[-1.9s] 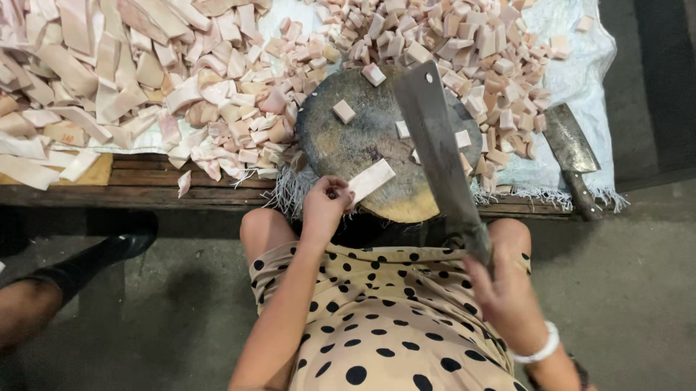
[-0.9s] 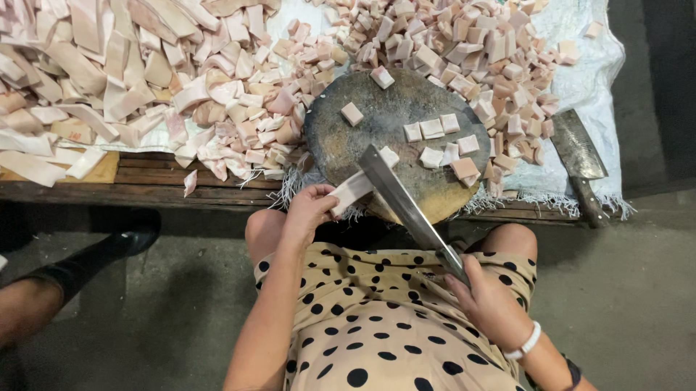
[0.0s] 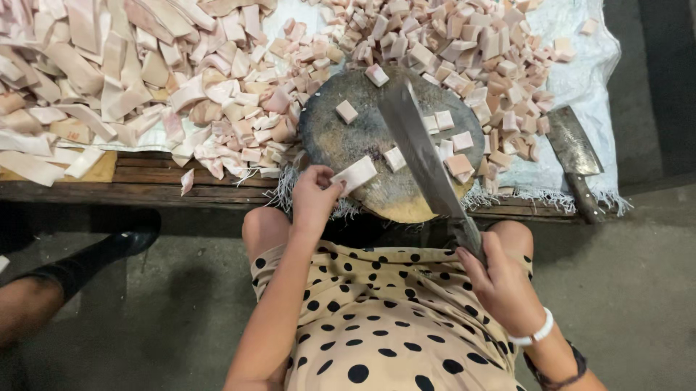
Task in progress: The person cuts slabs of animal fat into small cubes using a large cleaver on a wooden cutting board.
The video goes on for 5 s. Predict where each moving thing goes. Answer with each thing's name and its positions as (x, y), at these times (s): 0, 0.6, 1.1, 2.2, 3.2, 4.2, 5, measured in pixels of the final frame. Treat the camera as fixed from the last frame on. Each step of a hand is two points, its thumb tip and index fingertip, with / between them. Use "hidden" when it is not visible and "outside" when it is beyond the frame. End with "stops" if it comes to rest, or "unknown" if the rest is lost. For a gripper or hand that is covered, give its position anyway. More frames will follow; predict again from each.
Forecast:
large steel cleaver: (424, 161) (411, 182) (424, 224) (404, 221) (387, 191) (501, 106) (561, 142)
long flat strip of fat: (353, 176) (362, 170) (367, 173) hidden (392, 176) hidden hidden
left hand: (341, 185)/(333, 177) (355, 186)/(343, 174) (369, 189)/(356, 168) (366, 207)/(354, 187) (377, 213)/(373, 206) (403, 171)/(407, 150) (413, 19)/(433, 4)
right hand: (462, 255)/(476, 253) (451, 264)/(461, 268) (464, 299)/(481, 294) (445, 290)/(461, 279) (421, 262)/(436, 259) (493, 206)/(489, 193) (524, 214)/(523, 214)

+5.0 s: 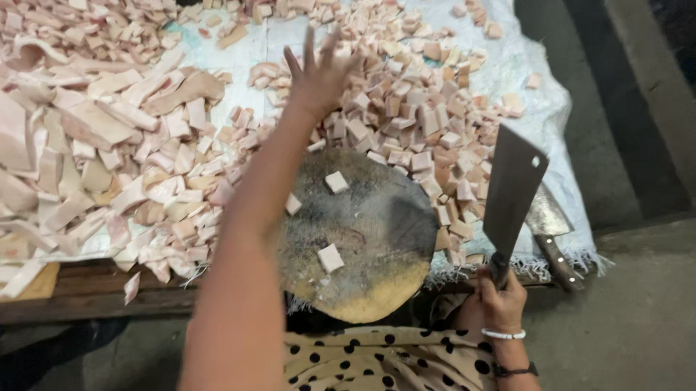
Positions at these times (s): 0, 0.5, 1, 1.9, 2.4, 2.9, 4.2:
large steel cleaver: (511, 198) (521, 197) (532, 190) (506, 193) (464, 226) (435, 249) (387, 267)
left hand: (341, 93)/(359, 78) (333, 232)/(365, 226) (260, 163)/(258, 142) (162, 220)/(165, 213) (196, 141)/(146, 138) (188, 158)/(160, 146) (177, 253)/(170, 249)

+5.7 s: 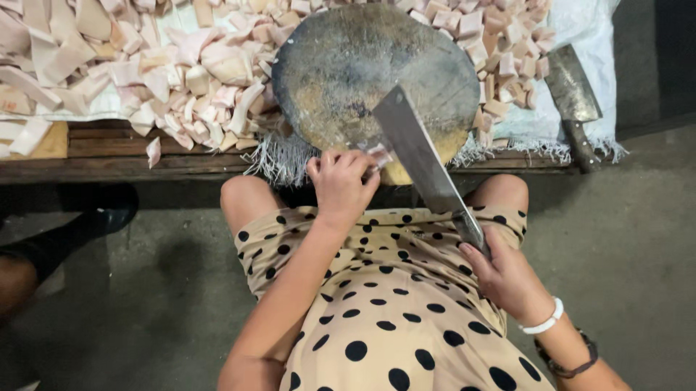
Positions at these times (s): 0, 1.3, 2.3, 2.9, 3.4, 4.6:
large steel cleaver: (422, 161) (459, 82) (456, 119) (431, 154) (449, 127) (434, 142)
small pink scrap of fat: (377, 155) (408, 130) hidden hidden hidden hidden
narrow white strip of fat: (245, 106) (252, 99) (382, 150) (372, 157) (358, 143) hidden
left hand: (376, 175)/(369, 164) (252, 118)/(237, 103) (364, 180)/(362, 165) (362, 177)/(355, 167) (351, 129)/(349, 123) (320, 115)/(316, 124)
right hand: (463, 247)/(469, 235) (481, 199)/(483, 201) (488, 237)/(496, 230) (468, 252)/(485, 246) (482, 225)/(487, 222) (470, 222)/(473, 229)

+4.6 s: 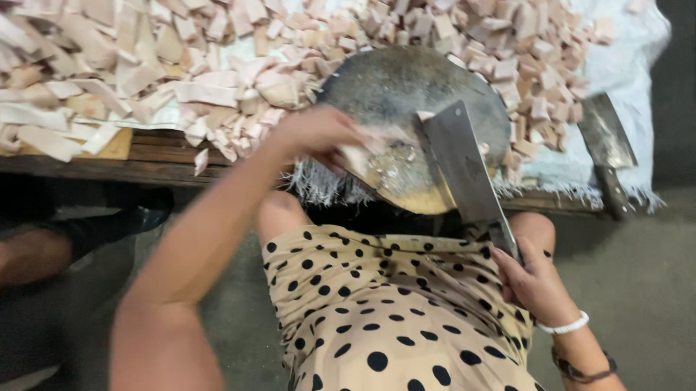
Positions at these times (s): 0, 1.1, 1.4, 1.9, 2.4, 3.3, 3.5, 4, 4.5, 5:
large steel cleaver: (465, 172) (480, 173) (436, 214) (424, 208) (485, 144) (520, 46) (479, 138) (476, 160) (453, 196) (435, 201)
short pale strip of fat: (359, 152) (410, 184) (402, 190) hidden hidden hidden hidden hidden hidden hidden
pink marked strip of fat: hidden hidden hidden hidden hidden (244, 63) (247, 57) (414, 178) (404, 181) (393, 186)
left hand: (361, 139)/(355, 147) (393, 190)/(385, 180) (382, 192)/(373, 186) (394, 197)/(389, 178) (375, 136)/(390, 113) (241, 68)/(226, 63) (255, 61)/(240, 60) (395, 182)/(389, 177) (390, 195)/(380, 191) (384, 194)/(374, 191)
right hand: (497, 253)/(500, 259) (505, 281)/(518, 278) (477, 289)/(492, 279) (465, 284)/(481, 276) (512, 236)/(519, 221) (541, 159)/(543, 161) (508, 232)/(508, 224) (498, 258)/(502, 258) (496, 273)/(511, 262) (483, 276)/(497, 261)

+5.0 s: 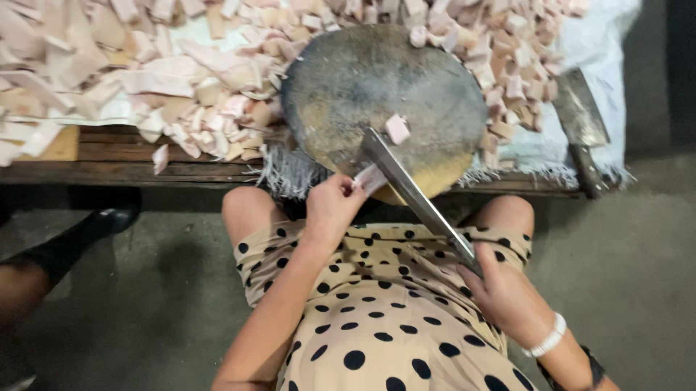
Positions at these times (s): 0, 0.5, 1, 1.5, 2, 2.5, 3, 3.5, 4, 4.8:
large steel cleaver: (413, 193) (425, 151) (420, 203) (427, 181) (439, 210) (425, 163) (416, 206) (443, 161) (478, 85) (403, 128)
pink marked strip of fat: (370, 179) (371, 168) (358, 175) (368, 160) (364, 151) (372, 163) (368, 169) hidden hidden hidden
left hand: (361, 188)/(351, 185) (362, 184)/(350, 186) (347, 184)/(339, 184) (363, 169)/(356, 157) (368, 165)/(355, 145) (327, 171)/(316, 146) (370, 182)/(359, 161) (359, 146)/(351, 125) (200, 129)/(192, 118) (268, 157)/(289, 140)
right hand: (461, 269)/(476, 254) (475, 265)/(493, 254) (470, 281)/(487, 274) (469, 271)/(480, 269) (475, 294)/(494, 294) (462, 262)/(479, 252) (459, 281)/(472, 269) (488, 257)/(500, 254) (525, 150)/(541, 136) (421, 215)/(437, 208)

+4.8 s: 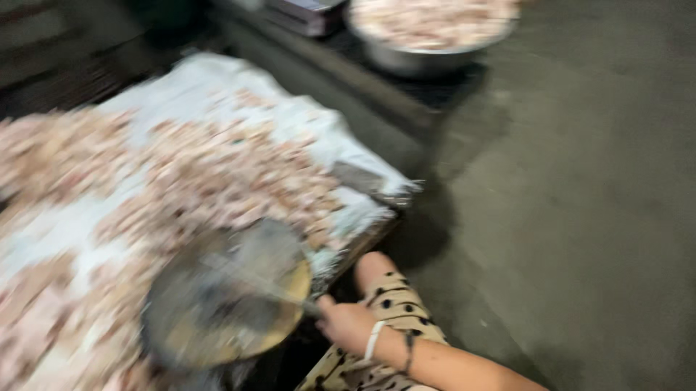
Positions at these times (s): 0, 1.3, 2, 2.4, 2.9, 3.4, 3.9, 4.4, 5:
large steel cleaver: (256, 280) (289, 264) (299, 258) (303, 260) (305, 265) (273, 258) (234, 262) (238, 257) (239, 254)
left hand: outside/(176, 364) (262, 380)/(266, 373) (232, 364)/(225, 365) (297, 352)/(301, 355) (338, 360)/(337, 364) (251, 345)/(248, 344) (264, 340)/(237, 340) (155, 351)/(134, 345) (45, 362)/(28, 351)
right hand: (320, 325)/(328, 309) (337, 312)/(348, 299) (343, 316)/(353, 309) (349, 318)/(357, 308) (347, 324)/(353, 314) (322, 302)/(331, 292) (288, 290)/(299, 276) (292, 285)/(303, 270) (294, 284)/(306, 271)

